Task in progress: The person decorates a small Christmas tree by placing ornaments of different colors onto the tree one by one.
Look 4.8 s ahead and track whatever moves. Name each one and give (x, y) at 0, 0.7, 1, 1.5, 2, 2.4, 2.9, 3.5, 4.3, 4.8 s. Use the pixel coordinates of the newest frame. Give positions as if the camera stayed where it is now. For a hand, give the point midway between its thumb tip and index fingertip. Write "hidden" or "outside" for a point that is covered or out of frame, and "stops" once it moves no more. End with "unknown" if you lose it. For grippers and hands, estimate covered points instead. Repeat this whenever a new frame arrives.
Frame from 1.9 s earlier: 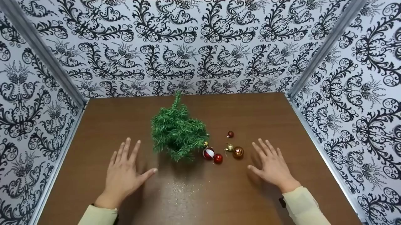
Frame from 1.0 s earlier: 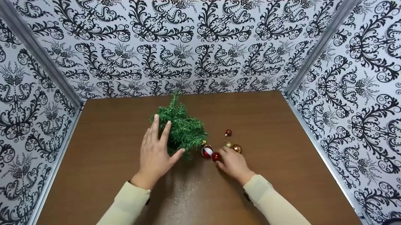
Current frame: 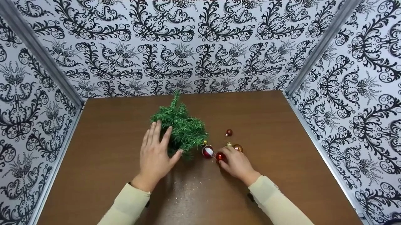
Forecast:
shiny red ball ornament: (221, 157) (221, 157) (216, 159) (205, 160) (198, 160) (193, 162) (192, 163) (185, 165) (186, 163) (184, 156)
right hand: (220, 158) (221, 160) (216, 161) (206, 163) (199, 163) (195, 164) (194, 165) (191, 162) (190, 156) (189, 149)

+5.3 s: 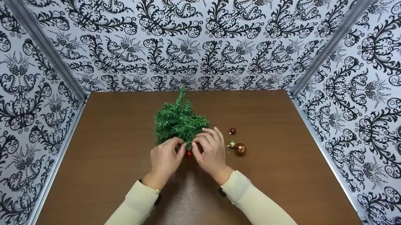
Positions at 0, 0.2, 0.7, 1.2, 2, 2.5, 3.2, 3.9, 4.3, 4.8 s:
left hand: (185, 146) (184, 148) (184, 148) (181, 148) (192, 140) (194, 141) (189, 141) (180, 143) stops
right hand: (195, 144) (195, 146) (195, 147) (196, 148) (233, 151) (238, 150) stops

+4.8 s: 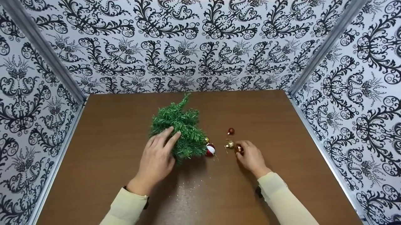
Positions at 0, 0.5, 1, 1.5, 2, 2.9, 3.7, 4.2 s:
large copper-gold ball ornament: (239, 149) (241, 147) (236, 148) (222, 153) (210, 161) (202, 162) (193, 164) (188, 166)
left hand: (175, 144) (176, 144) (176, 145) (179, 144) (184, 147) (188, 161) (186, 158) (181, 159)
right hand: (238, 150) (240, 149) (235, 150) (221, 156) (210, 164) (201, 166) (190, 164) (192, 160)

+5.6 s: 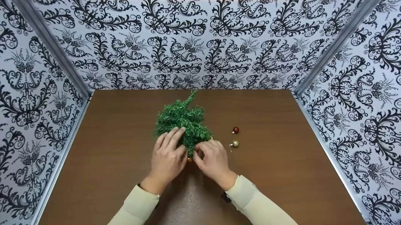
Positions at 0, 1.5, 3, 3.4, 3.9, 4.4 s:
left hand: (184, 153) (185, 152) (193, 144) (193, 145) (188, 145) (187, 144)
right hand: (197, 153) (199, 152) (215, 150) stops

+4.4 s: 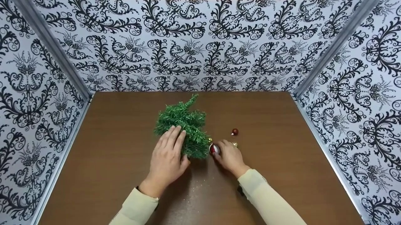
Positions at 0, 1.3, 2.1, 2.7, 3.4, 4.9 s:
red and white ball ornament: (214, 149) (215, 150) (216, 150) (215, 150) (218, 148) (204, 154)
left hand: (185, 145) (180, 146) (176, 146) (175, 146) (174, 146) (188, 154)
right hand: (215, 150) (216, 150) (217, 151) (216, 150) (218, 149) (206, 155)

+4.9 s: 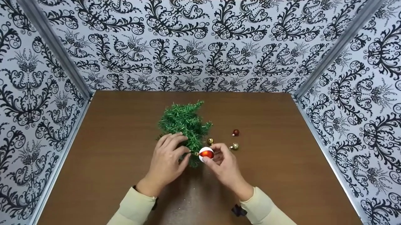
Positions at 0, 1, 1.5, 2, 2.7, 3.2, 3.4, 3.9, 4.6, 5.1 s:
red and white ball ornament: (206, 154) (194, 168) (195, 163) (193, 161) (192, 161) (193, 162) stops
left hand: (190, 155) (191, 154) (188, 150) (189, 147) (189, 145) (187, 148) (187, 150) (187, 150) (193, 140) (195, 141)
right hand: (208, 156) (194, 159) (200, 150) (200, 147) (200, 147) (199, 149) (198, 149) (201, 148) (221, 152) (238, 148)

